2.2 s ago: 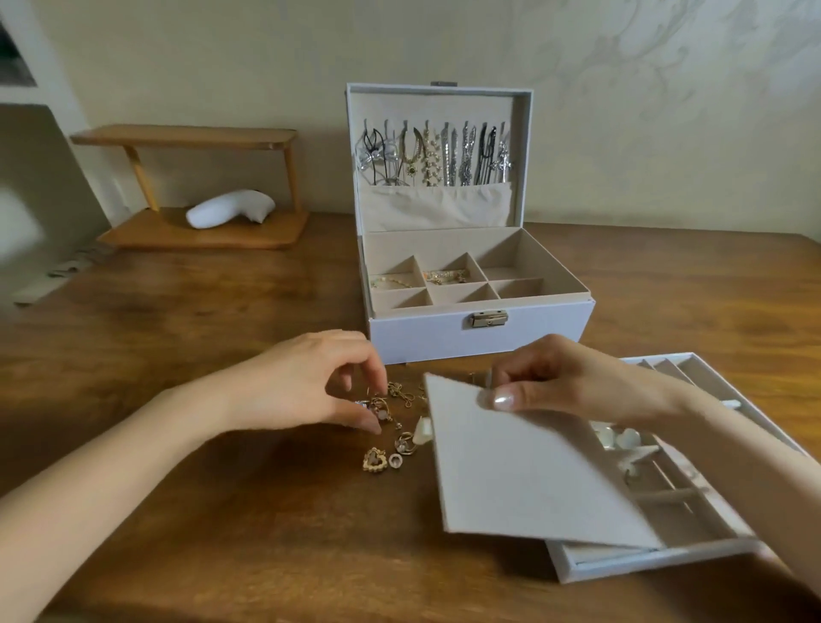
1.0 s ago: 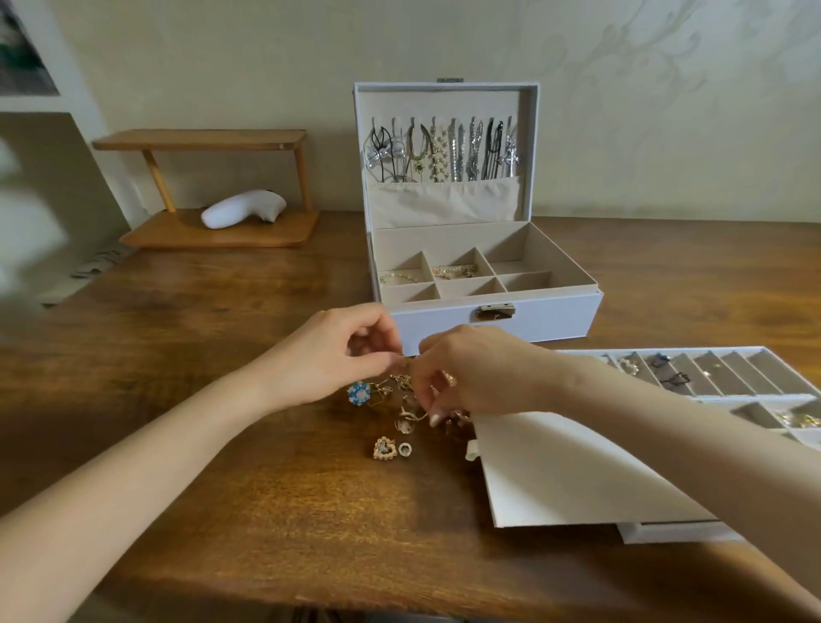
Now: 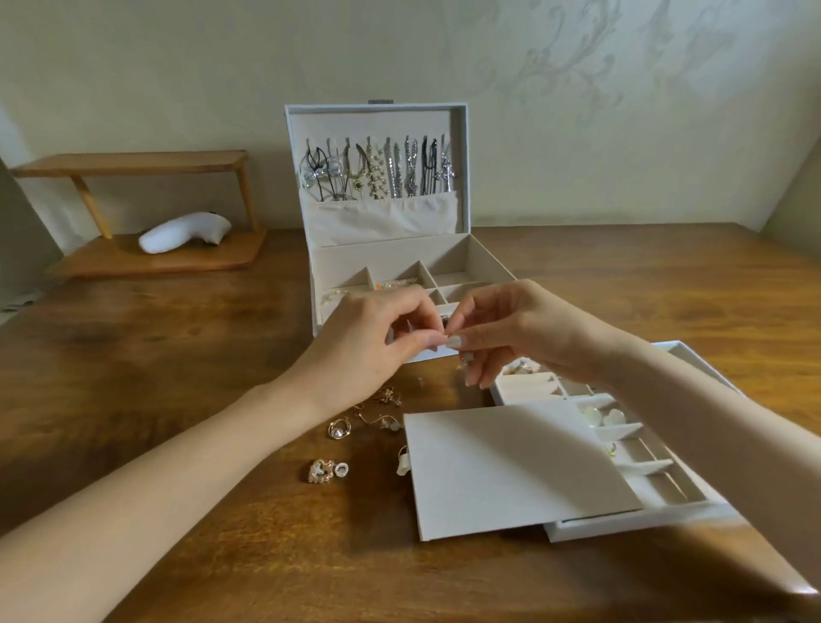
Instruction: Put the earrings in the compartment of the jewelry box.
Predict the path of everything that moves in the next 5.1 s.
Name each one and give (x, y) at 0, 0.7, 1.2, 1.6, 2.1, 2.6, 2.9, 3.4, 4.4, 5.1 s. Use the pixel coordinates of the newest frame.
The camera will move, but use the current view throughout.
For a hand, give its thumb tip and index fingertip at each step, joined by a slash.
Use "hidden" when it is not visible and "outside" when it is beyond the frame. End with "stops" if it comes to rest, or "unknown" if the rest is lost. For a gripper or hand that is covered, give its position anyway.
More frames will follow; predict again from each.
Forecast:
dangling crystal earring: (459, 352) (516, 301) (537, 301) (670, 327) (690, 340) (692, 342) (701, 311) (695, 365) (754, 424) (772, 442)
left hand: (448, 338)/(446, 334) (478, 298)/(478, 300) (494, 321)/(494, 322) (520, 346)/(527, 341) (491, 341)/(501, 337) (491, 342)/(504, 338) (492, 342)/(505, 339) (492, 346)/(506, 340) (498, 347)/(514, 341) (444, 355)/(435, 343)
right hand: (448, 347)/(447, 344) (525, 326)/(521, 315) (554, 313)/(548, 300) (674, 328)/(667, 316) (691, 343)/(687, 334) (702, 340)/(693, 331) (705, 312)/(697, 302) (697, 366)/(688, 360) (760, 428)/(755, 419) (777, 431)/(778, 431)

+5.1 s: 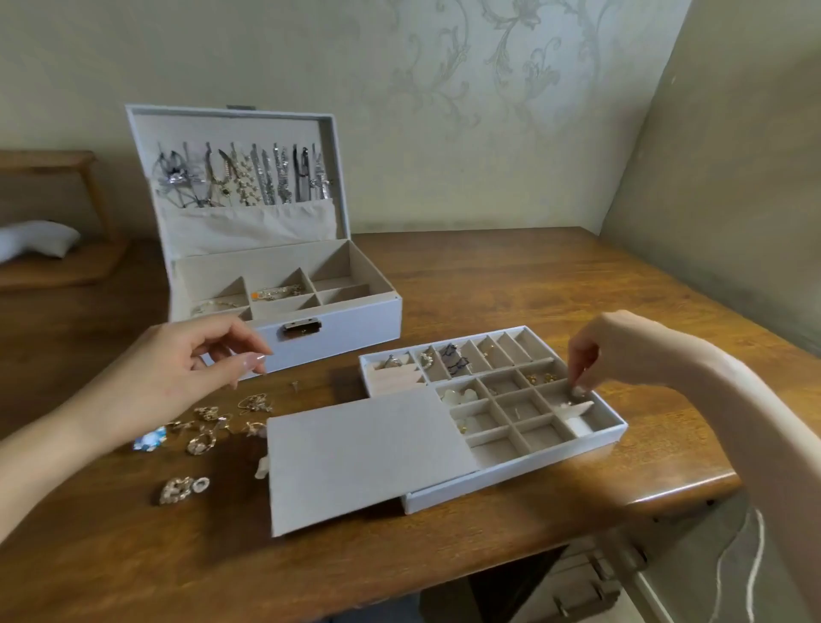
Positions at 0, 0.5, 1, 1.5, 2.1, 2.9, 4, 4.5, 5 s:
dangling crystal earring: (255, 429) (255, 429) (255, 365) (562, 389) (554, 417) stops
gold ring: hidden hidden hidden hidden hidden (260, 469) (377, 376) (368, 383) (359, 390)
left hand: (272, 358)/(278, 348) (197, 425)/(194, 419) (183, 382)/(188, 381) (269, 421)/(275, 412) (294, 401)/(287, 395) (283, 460)/(267, 459) (379, 377)/(374, 377) (363, 388)/(351, 389) (355, 357)/(358, 355)
right hand: (577, 390)/(575, 390) (252, 414)/(250, 411) (258, 370)/(269, 368) (562, 388)/(560, 385) (551, 368)/(550, 360) (623, 363)/(616, 356) (543, 378)/(545, 381) stops

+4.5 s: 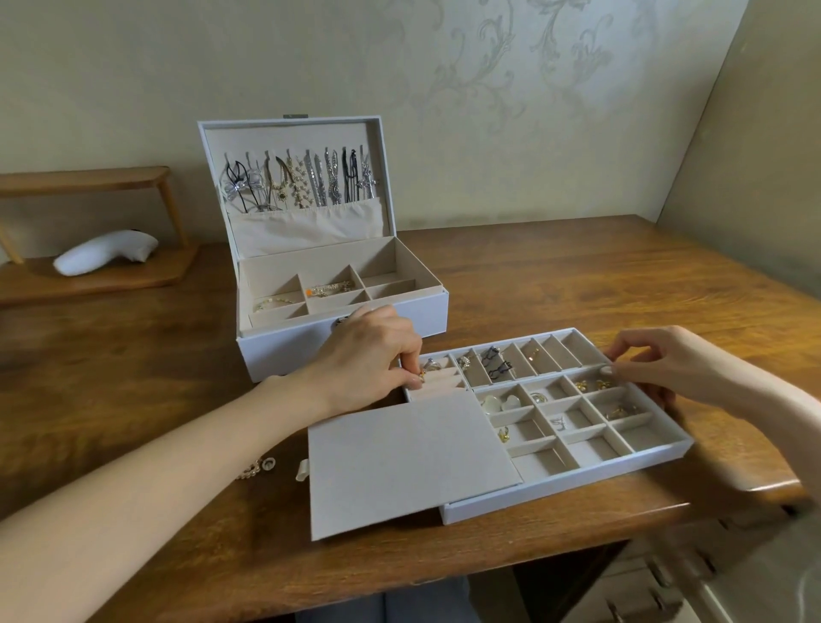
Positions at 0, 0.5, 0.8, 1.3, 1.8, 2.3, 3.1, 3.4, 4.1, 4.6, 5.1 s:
blue flower ring: (228, 423) (228, 423) (228, 423) (228, 423) (230, 373) (321, 376) (459, 381) (456, 383) (443, 375) (445, 382) (440, 388)
left hand: (422, 377)/(411, 378) (416, 347)/(417, 346) (311, 336)/(319, 328) (248, 407)/(237, 388) (229, 362)/(223, 352) (410, 330)/(404, 317) (429, 363)/(436, 346) (415, 351)/(417, 345) (434, 365)/(434, 362) (455, 385)/(431, 363) (408, 342)/(414, 343)
right hand: (606, 371)/(606, 374) (608, 372)/(607, 374) (507, 343)/(500, 339) (280, 388)/(259, 394) (235, 390)/(234, 359) (407, 347)/(415, 340) (450, 374)/(472, 382) (445, 372)/(459, 369) (439, 376)/(463, 377) (434, 375)/(449, 372) (444, 381)/(444, 370)

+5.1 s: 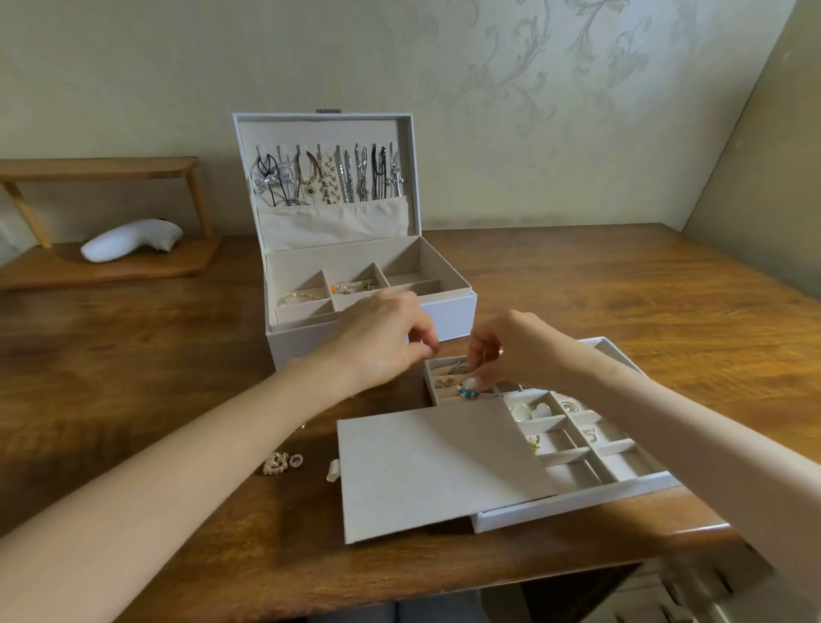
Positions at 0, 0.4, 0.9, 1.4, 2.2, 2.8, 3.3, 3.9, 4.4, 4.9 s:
gold and pearl heart earring: (276, 462) (276, 462) (276, 462) (280, 463) (380, 379) (447, 323) (460, 316) (458, 328) (514, 377) (500, 382)
left hand: (437, 344)/(443, 345) (442, 364)/(457, 368) (418, 343)/(439, 341) (261, 436)/(262, 426) (368, 342)/(355, 336) (445, 329)/(445, 310) (457, 320)/(460, 316) (453, 325)/(458, 321) (508, 369)/(505, 360) (482, 326)/(486, 332)
right hand: (470, 384)/(472, 373) (473, 368)/(462, 361) (475, 352)/(461, 351) (255, 460)/(246, 443) (366, 366)/(363, 328) (443, 334)/(438, 307) (457, 337)/(467, 319) (465, 332)/(477, 319) (529, 381)/(524, 374) (524, 382)/(512, 377)

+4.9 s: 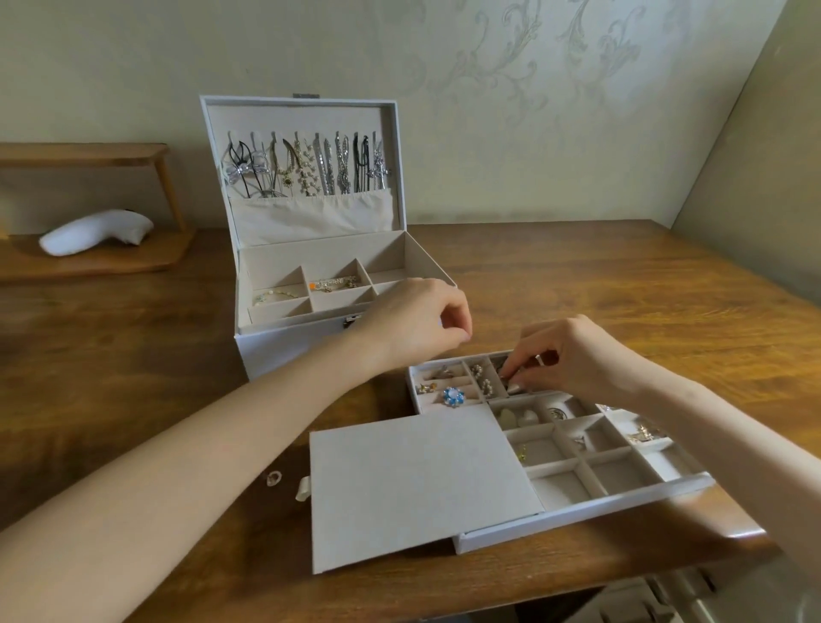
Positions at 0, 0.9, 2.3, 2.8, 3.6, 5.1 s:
flat grey cover panel with pull tab: (414, 483) (414, 483) (414, 483) (414, 483) (414, 483) (432, 505)
round white stud earring: (273, 478) (273, 478) (273, 478) (273, 478) (273, 478) (292, 382)
left hand: (468, 329)/(472, 334) (285, 441)/(270, 409) (372, 428)/(378, 418) (386, 432)/(385, 420) (388, 435)/(381, 427) (290, 392)/(292, 386)
right hand: (511, 386)/(499, 382) (288, 402)/(269, 405) (584, 377)/(597, 383) (566, 406)/(584, 406) (447, 387)/(450, 393) (336, 485)/(324, 468)

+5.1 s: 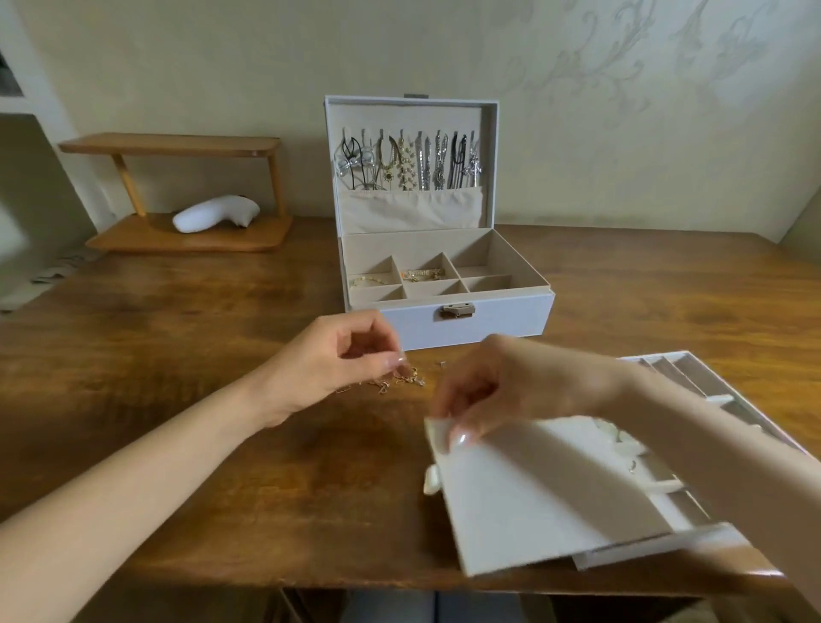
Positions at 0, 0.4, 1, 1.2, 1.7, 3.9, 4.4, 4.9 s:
flat grey cover panel with pull tab: (539, 486) (529, 499) (529, 499) (529, 499) (529, 499) hidden (488, 508) (488, 508)
white divided jewelry tray: (652, 452) (652, 452) (652, 452) (652, 452) (652, 452) hidden (635, 457) (635, 457)
round white stud earring: (399, 358) (503, 341) (628, 368) (653, 393) (711, 388) hidden hidden hidden
left hand: (402, 366)/(404, 361) (503, 341)/(499, 340) (492, 366)/(489, 368) (454, 409)/(446, 411) (469, 402)/(455, 396) (402, 315)/(375, 308) (391, 303)/(368, 296) (422, 371)/(422, 368)
right hand: (447, 454)/(436, 437) (497, 361)/(494, 332) (632, 372)/(626, 357) (662, 408)/(657, 398) (712, 395)/(714, 378) unknown

